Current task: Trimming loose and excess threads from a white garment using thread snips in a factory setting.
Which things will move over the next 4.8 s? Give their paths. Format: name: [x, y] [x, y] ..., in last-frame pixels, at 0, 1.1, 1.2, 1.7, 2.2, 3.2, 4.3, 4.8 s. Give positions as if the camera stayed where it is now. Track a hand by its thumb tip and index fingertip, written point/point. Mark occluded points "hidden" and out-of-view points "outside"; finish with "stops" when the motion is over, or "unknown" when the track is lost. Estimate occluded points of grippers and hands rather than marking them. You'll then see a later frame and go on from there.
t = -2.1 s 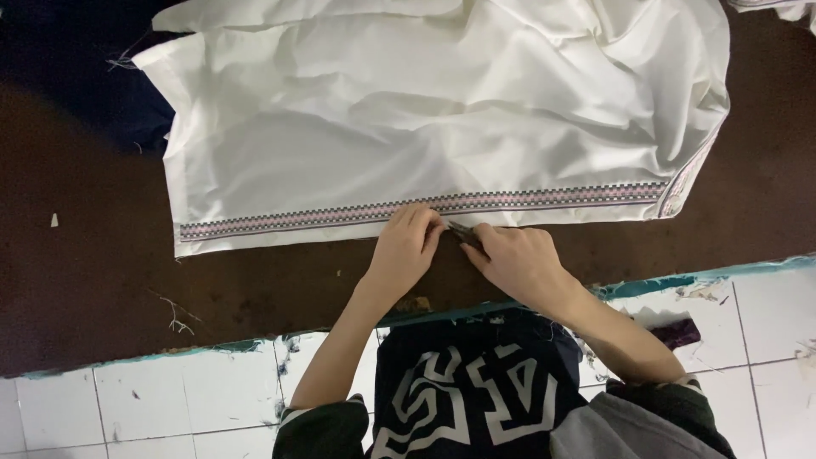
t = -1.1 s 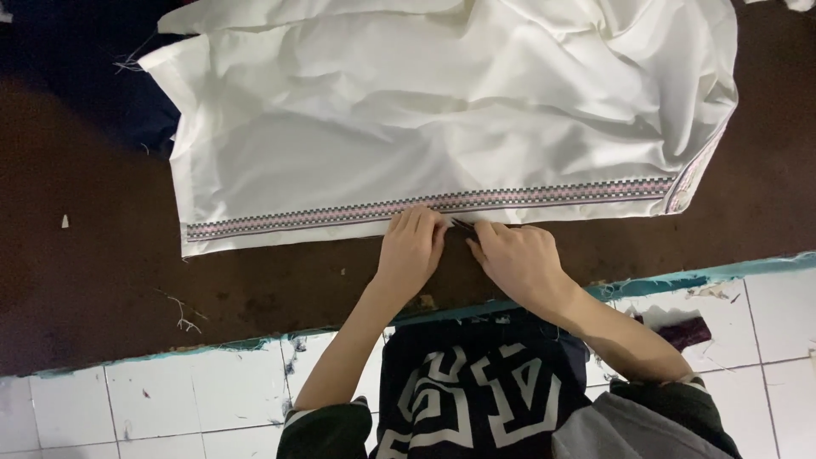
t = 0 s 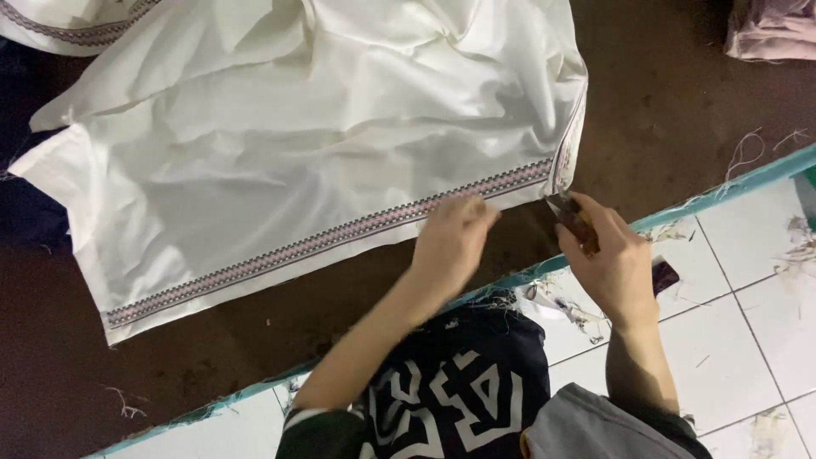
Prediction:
white garment with patterned trim: [325, 138] [325, 138] [325, 138] [325, 138] [332, 125] [337, 127] [340, 118] [344, 121]
thread snips: [571, 217] [575, 219] [631, 207] [642, 200] [582, 213] [600, 197] [616, 193] [646, 183]
left hand: [490, 222]/[493, 213] [514, 215]/[513, 217] [555, 267]/[551, 266] [563, 184]/[567, 178] [555, 178]/[555, 184] [531, 155]/[539, 155] [575, 205]/[592, 203] [559, 179]/[568, 168]
right hand: [560, 228]/[573, 198] [552, 226]/[565, 200] [601, 212]/[624, 180] [621, 207]/[644, 175] [570, 227]/[583, 202] [578, 204]/[601, 175] [591, 201]/[611, 170] [620, 191]/[657, 161]

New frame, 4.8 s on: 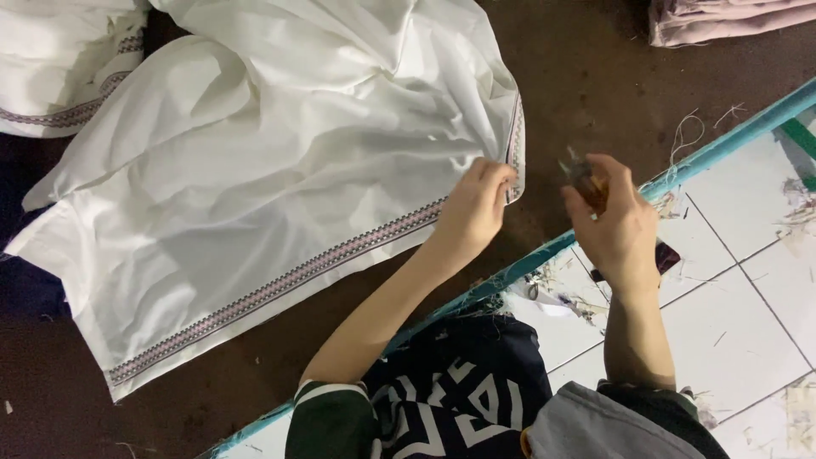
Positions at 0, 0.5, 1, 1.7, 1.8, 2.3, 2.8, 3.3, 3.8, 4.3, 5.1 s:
thread snips: [587, 182] [528, 193] [517, 175] [529, 195] [520, 198] [506, 200] [502, 208] [573, 198] [559, 230] [538, 237] [572, 205]
left hand: [508, 188]/[514, 178] [484, 199]/[484, 197] [475, 205]/[457, 178] [473, 186]/[475, 190] [472, 185]/[476, 188] [471, 189]/[474, 194] [465, 185]/[470, 190] [573, 340]/[554, 321] [496, 237]/[492, 223] [499, 221]/[498, 220] [564, 333]/[558, 325]
right hand: [565, 193]/[592, 161] [534, 202]/[519, 177] [502, 182]/[512, 176] [513, 198]/[526, 177] [509, 211]/[525, 190] [508, 218]/[521, 204] [505, 226]/[516, 207] [548, 214]/[575, 186] [540, 240]/[566, 237] [533, 247]/[554, 248] [552, 223]/[576, 199]

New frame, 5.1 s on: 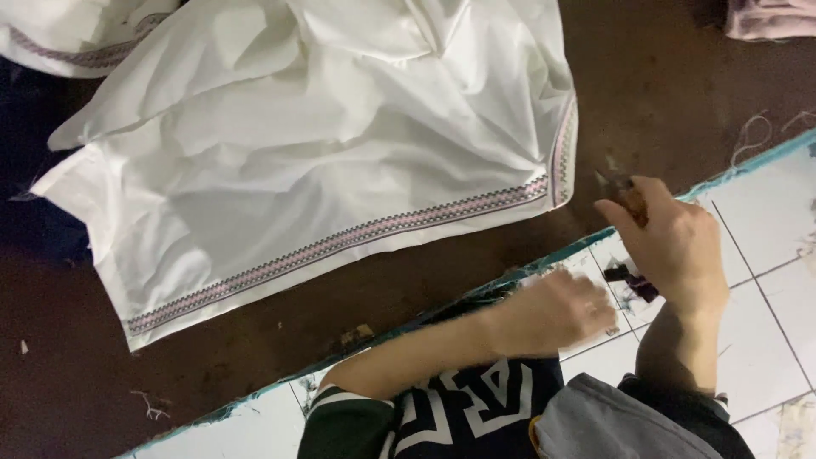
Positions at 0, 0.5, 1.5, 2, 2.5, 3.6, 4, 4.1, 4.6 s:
white garment with patterned trim: [331, 133] [343, 127] [328, 143] [313, 167] [311, 176] [269, 206] [262, 219] stops
thread snips: [625, 195] [589, 197] [429, 274] [351, 313] [346, 321] [266, 346] [308, 305] [374, 253] [379, 261]
left hand: [603, 325]/[595, 317] [399, 346]/[408, 338] [291, 332]/[286, 324] [315, 316]/[312, 319] [332, 342]/[333, 343] [240, 359]/[240, 358] [299, 429]/[309, 435] [279, 447]/outside [243, 386]/[244, 387]
right hand: [600, 212]/[629, 189] [569, 208]/[574, 185] unknown

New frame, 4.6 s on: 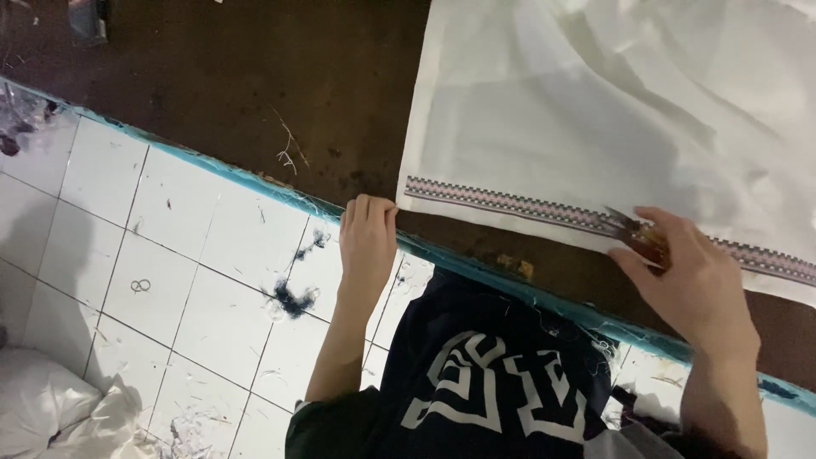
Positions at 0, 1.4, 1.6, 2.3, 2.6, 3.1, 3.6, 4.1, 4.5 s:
white garment with patterned trim: [644, 108] [644, 108] [644, 108] [644, 108] [644, 108] [644, 108] [644, 108] [644, 108] [752, 99]
thread snips: [640, 235] [414, 224] [430, 220] [557, 222] [520, 238] [417, 222] [470, 216] [785, 235] [782, 236]
left hand: [392, 211]/[392, 212] [393, 227]/[396, 227] [338, 234]/[341, 231] [319, 237]/[277, 223] [405, 233]/[384, 220] [393, 228]/[393, 228] [327, 222]/[323, 207] [380, 194]/[388, 195] [324, 199]/[334, 199]
right hand: [615, 255]/[638, 212] [425, 229]/[427, 224] [438, 228]/[444, 219] [541, 239]/[547, 206] [511, 250]/[512, 221] [428, 228]/[429, 220] [474, 228]/[475, 210] [770, 235]/[812, 230] [767, 235]/[807, 237]

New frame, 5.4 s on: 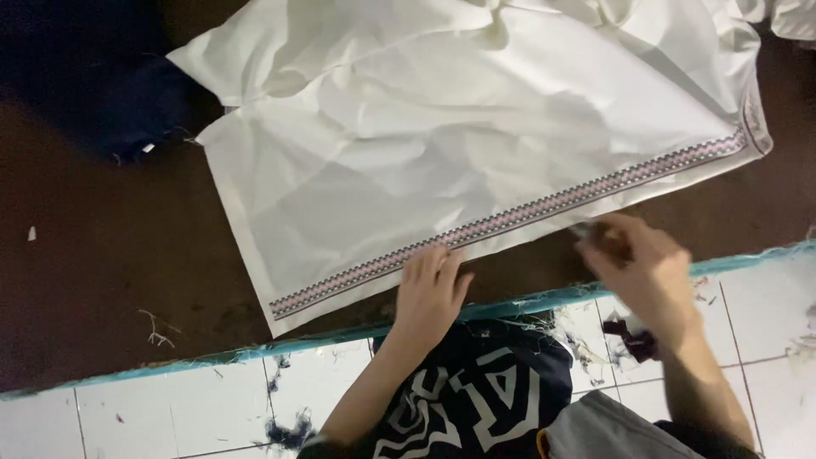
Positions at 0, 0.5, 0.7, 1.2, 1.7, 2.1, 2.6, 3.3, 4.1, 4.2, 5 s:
white garment with patterned trim: [465, 112] [459, 121] [456, 122] [470, 125] [466, 119] [467, 130] [470, 108] [476, 110] [474, 100] [470, 101] [463, 107]
thread snips: [602, 238] [518, 259] [506, 257] [728, 202] [724, 178] [747, 194] [707, 133] [651, 118] [642, 118] [637, 121] [741, 134]
left hand: [468, 277]/[458, 261] [477, 256]/[472, 262] [478, 258]/[472, 263] [519, 362]/[517, 334] [290, 328]/[287, 304] [217, 315]/[227, 311] [229, 255]/[214, 269] [476, 263]/[483, 213] [540, 213]/[528, 209] [540, 217]/[529, 210] [640, 166]/[653, 154]
right hand: [586, 244]/[596, 223] [517, 273]/[525, 254] [506, 270]/[515, 253] [686, 197]/[717, 182] [731, 182]/[720, 148] [729, 180]/[729, 179] [671, 131]/[716, 148] [629, 118]/[665, 89] [638, 113]/[658, 114] [630, 118]/[654, 110] [731, 129]/[735, 129]

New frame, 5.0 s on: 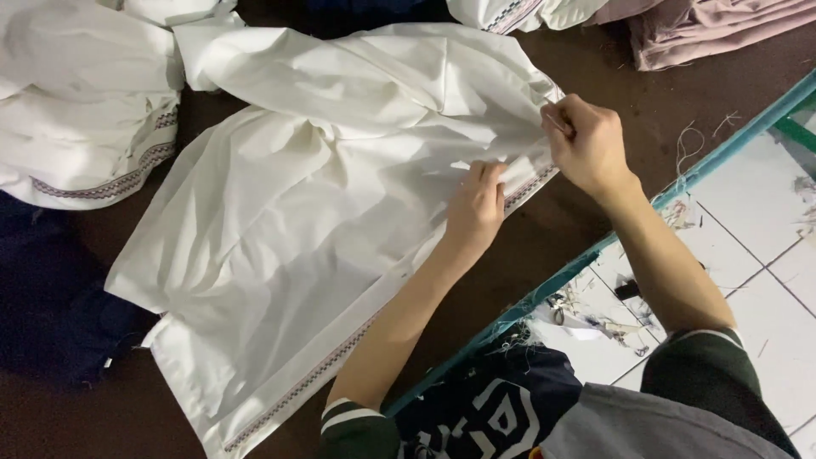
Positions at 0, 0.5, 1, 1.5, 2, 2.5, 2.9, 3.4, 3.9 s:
white garment with patterned trim: [334, 210] [345, 200] [341, 198] [336, 200] [346, 200] [354, 200] [353, 205] [349, 213] [348, 217]
thread snips: [561, 124] [545, 172] [518, 188] [536, 123] [548, 110] [559, 99] stops
left hand: [500, 184]/[503, 172] [493, 174]/[491, 176] [491, 175]/[487, 176] [605, 342]/[601, 297] [309, 404]/[279, 367] [389, 332]/[374, 310] [385, 298]/[389, 281] [485, 347]/[465, 345] [409, 316]/[412, 314]
right hand: [552, 123]/[554, 122] [540, 196]/[553, 164] [516, 198]/[522, 184] [522, 131]/[543, 112] unknown

